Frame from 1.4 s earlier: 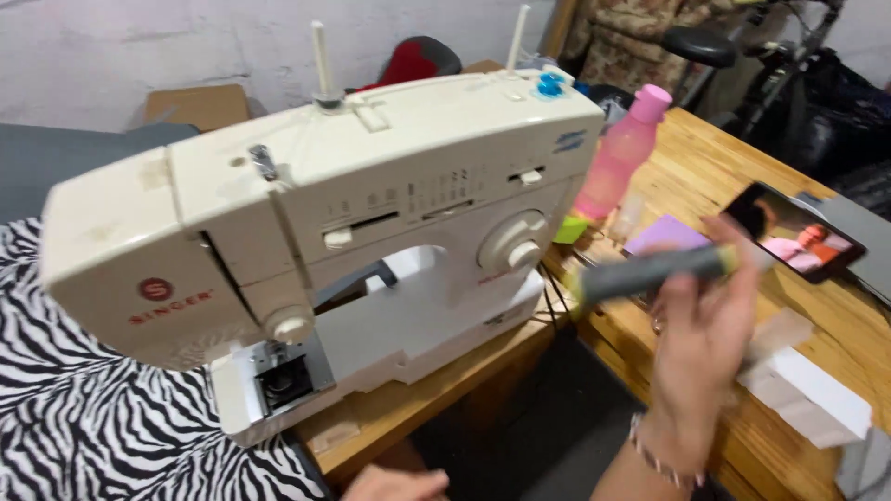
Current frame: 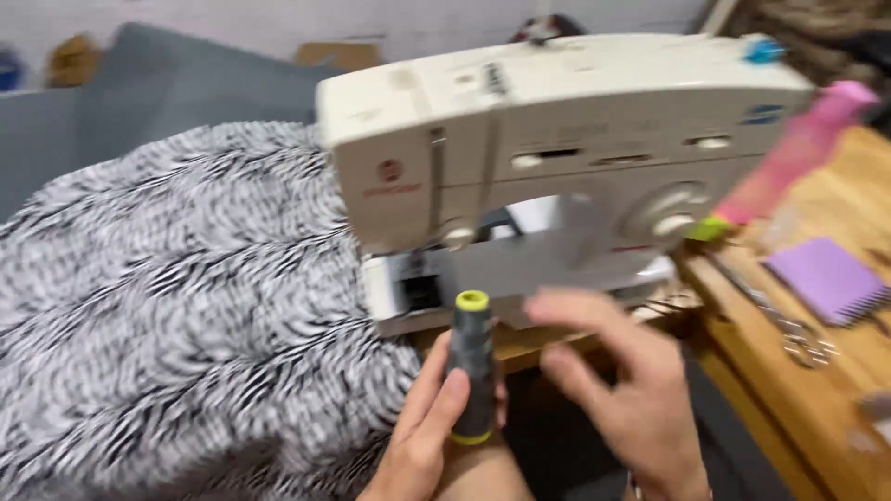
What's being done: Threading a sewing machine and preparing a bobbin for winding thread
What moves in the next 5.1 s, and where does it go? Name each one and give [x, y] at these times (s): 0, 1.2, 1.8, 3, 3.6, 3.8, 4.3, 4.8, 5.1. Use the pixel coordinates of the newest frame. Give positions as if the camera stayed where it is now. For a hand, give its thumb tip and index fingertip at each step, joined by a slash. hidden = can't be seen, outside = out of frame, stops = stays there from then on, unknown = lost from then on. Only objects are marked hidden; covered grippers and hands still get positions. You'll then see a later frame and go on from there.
grey thread cone with yellow core: [472, 367] [454, 394] [442, 408] [445, 387] [463, 346] [463, 340] [443, 342] [449, 336] [449, 336]
left hand: [462, 376]/[496, 339] [467, 424]/[459, 350] [461, 433]/[455, 382] [472, 410]/[455, 390] [487, 360]/[473, 330] [490, 355]/[456, 313] [482, 353]/[429, 295] [490, 23]/[502, 99] [503, 41]/[495, 128]
right hand: [561, 340]/[544, 307] [542, 368]/[533, 362] [502, 404]/[500, 405] [475, 402]/[469, 396] [572, 214]/[565, 223] [601, 112]/[605, 124] [565, 130]/[574, 138] outside [811, 32]/[791, 40]

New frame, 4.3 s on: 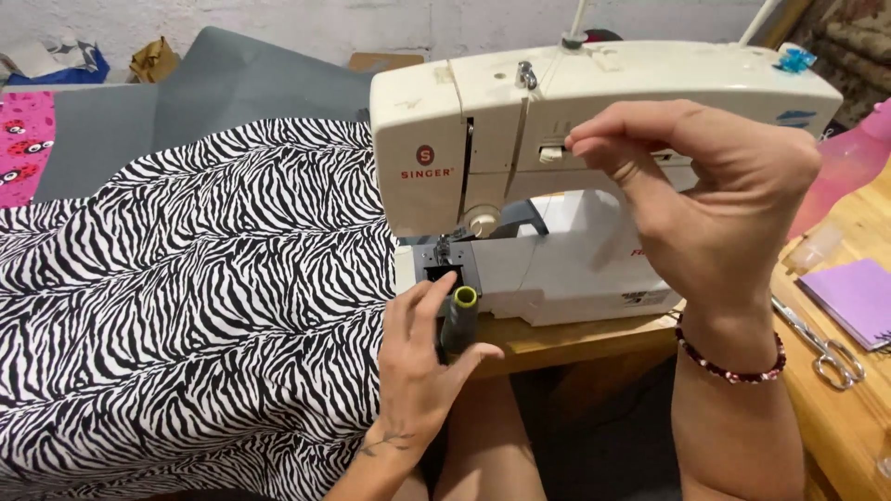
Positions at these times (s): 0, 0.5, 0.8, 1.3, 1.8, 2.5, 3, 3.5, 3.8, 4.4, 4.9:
left hand: [494, 339]/[448, 277] [510, 23]/[519, 90] [521, 40]/[512, 117] [520, 87]/[524, 132] [501, 141]/[495, 171] [499, 173]/[483, 200] [516, 136]/[496, 174] [517, 130]/[501, 162] [518, 134]/[506, 160] [520, 129]/[504, 161] [520, 117]/[514, 148]
right hand: [579, 123]/[586, 131] outside [831, 42]/[815, 51] [838, 31]/[817, 41] [862, 52]/[834, 72] [847, 58]/[830, 71] [824, 50]/[810, 64] [821, 48]/[799, 59] [778, 39]/[778, 52] [814, 19]/[808, 42] [725, 194]/[724, 199]

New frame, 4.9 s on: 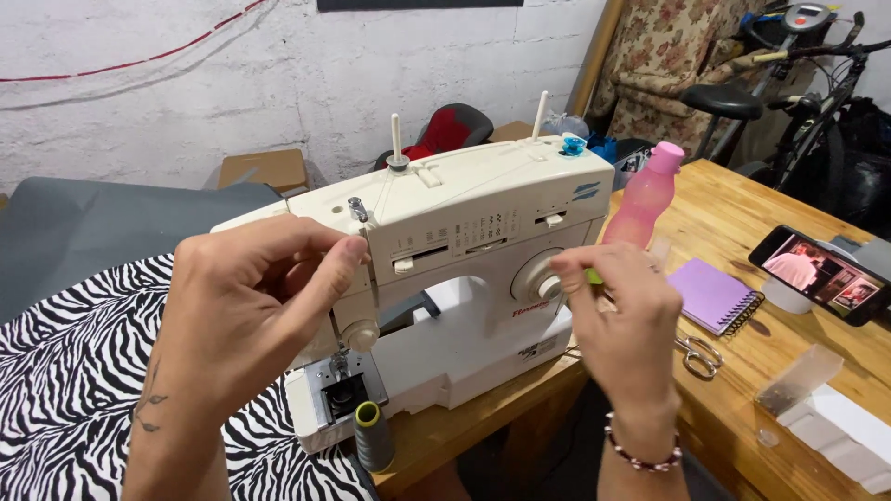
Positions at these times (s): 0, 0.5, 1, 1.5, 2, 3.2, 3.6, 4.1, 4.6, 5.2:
left hand: [356, 249]/[361, 273] [365, 245]/[371, 269] [376, 262]/[380, 273] [378, 262]/[382, 272] [378, 263]/[382, 273] stops
right hand: [554, 261]/[557, 261] [492, 212]/[465, 200] [625, 239]/[619, 244] [619, 260]/[617, 262] [623, 256]/[625, 263] [635, 250]/[633, 250] [638, 250]/[640, 250] [642, 221]/[638, 216] [615, 174]/[609, 168] [612, 165]/[608, 159]

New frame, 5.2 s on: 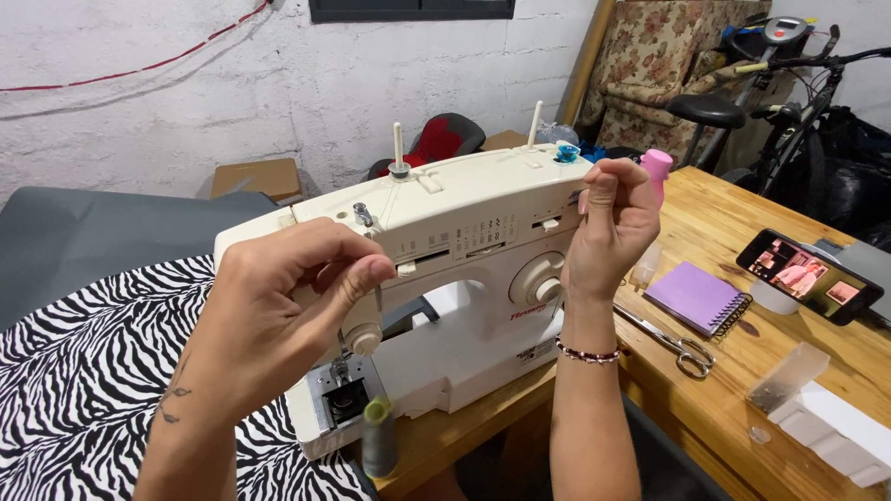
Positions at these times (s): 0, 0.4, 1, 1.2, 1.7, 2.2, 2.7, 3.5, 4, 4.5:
grey thread cone with yellow core: [377, 438] [377, 438] outside outside outside outside [409, 424] [385, 441] [379, 430] [372, 418]
left hand: [386, 269]/[390, 281] [405, 271]/[399, 277] outside outside outside outside [427, 409]/[438, 408] [421, 434]/[393, 381] [414, 413]/[393, 373] [406, 407]/[399, 380]
right hand: [604, 170]/[600, 165] [611, 177]/[599, 180] [620, 182]/[616, 168] [621, 186]/[615, 173] [568, 217]/[577, 212] [560, 216]/[566, 211] [471, 366]/[453, 324] [456, 377]/[461, 391] [587, 158]/[576, 141] [558, 148]/[554, 150]

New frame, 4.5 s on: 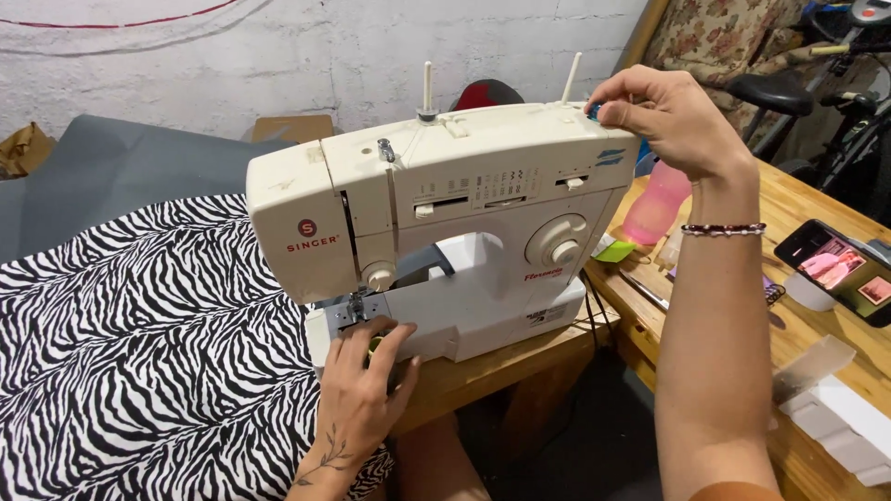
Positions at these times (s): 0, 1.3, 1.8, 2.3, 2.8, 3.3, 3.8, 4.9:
grey thread cone with yellow core: [379, 356] [377, 378] stops
left hand: [413, 353]/[408, 326] [541, 269]/[579, 242] [556, 496]/[584, 488] [562, 224]/[603, 215] [554, 424]/[570, 437] [546, 191]/[594, 190] [434, 175]/[476, 172] [475, 223]/[510, 217]
right hand: [595, 109]/[590, 110] [538, 406]/[528, 411] [635, 197]/[582, 172] [529, 379]/[500, 380] [623, 171]/[584, 158] [521, 350]/[492, 334] [650, 79]/[639, 88] [555, 140]/[577, 115]

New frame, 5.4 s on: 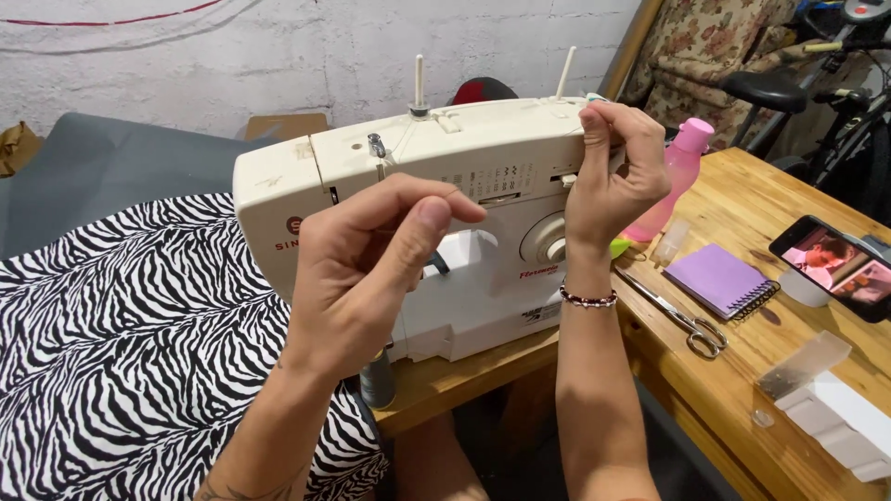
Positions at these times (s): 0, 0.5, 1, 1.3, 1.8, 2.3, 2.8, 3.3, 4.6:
left hand: [442, 208]/[477, 218] [390, 201]/[428, 211] [374, 197]/[412, 208] [365, 192]/[405, 205] [361, 188]/[401, 201] [361, 187]/[401, 201] [358, 186]/[400, 200] [359, 181]/[399, 194] [430, 309]/[443, 306]
right hand: [593, 109]/[593, 106] [595, 110]/[594, 110] [613, 115]/[607, 117] [625, 116]/[619, 118] [625, 116]/[621, 117] [624, 117]/[619, 118] [623, 117]/[616, 121] [619, 120]/[613, 122] [601, 116]/[603, 116]

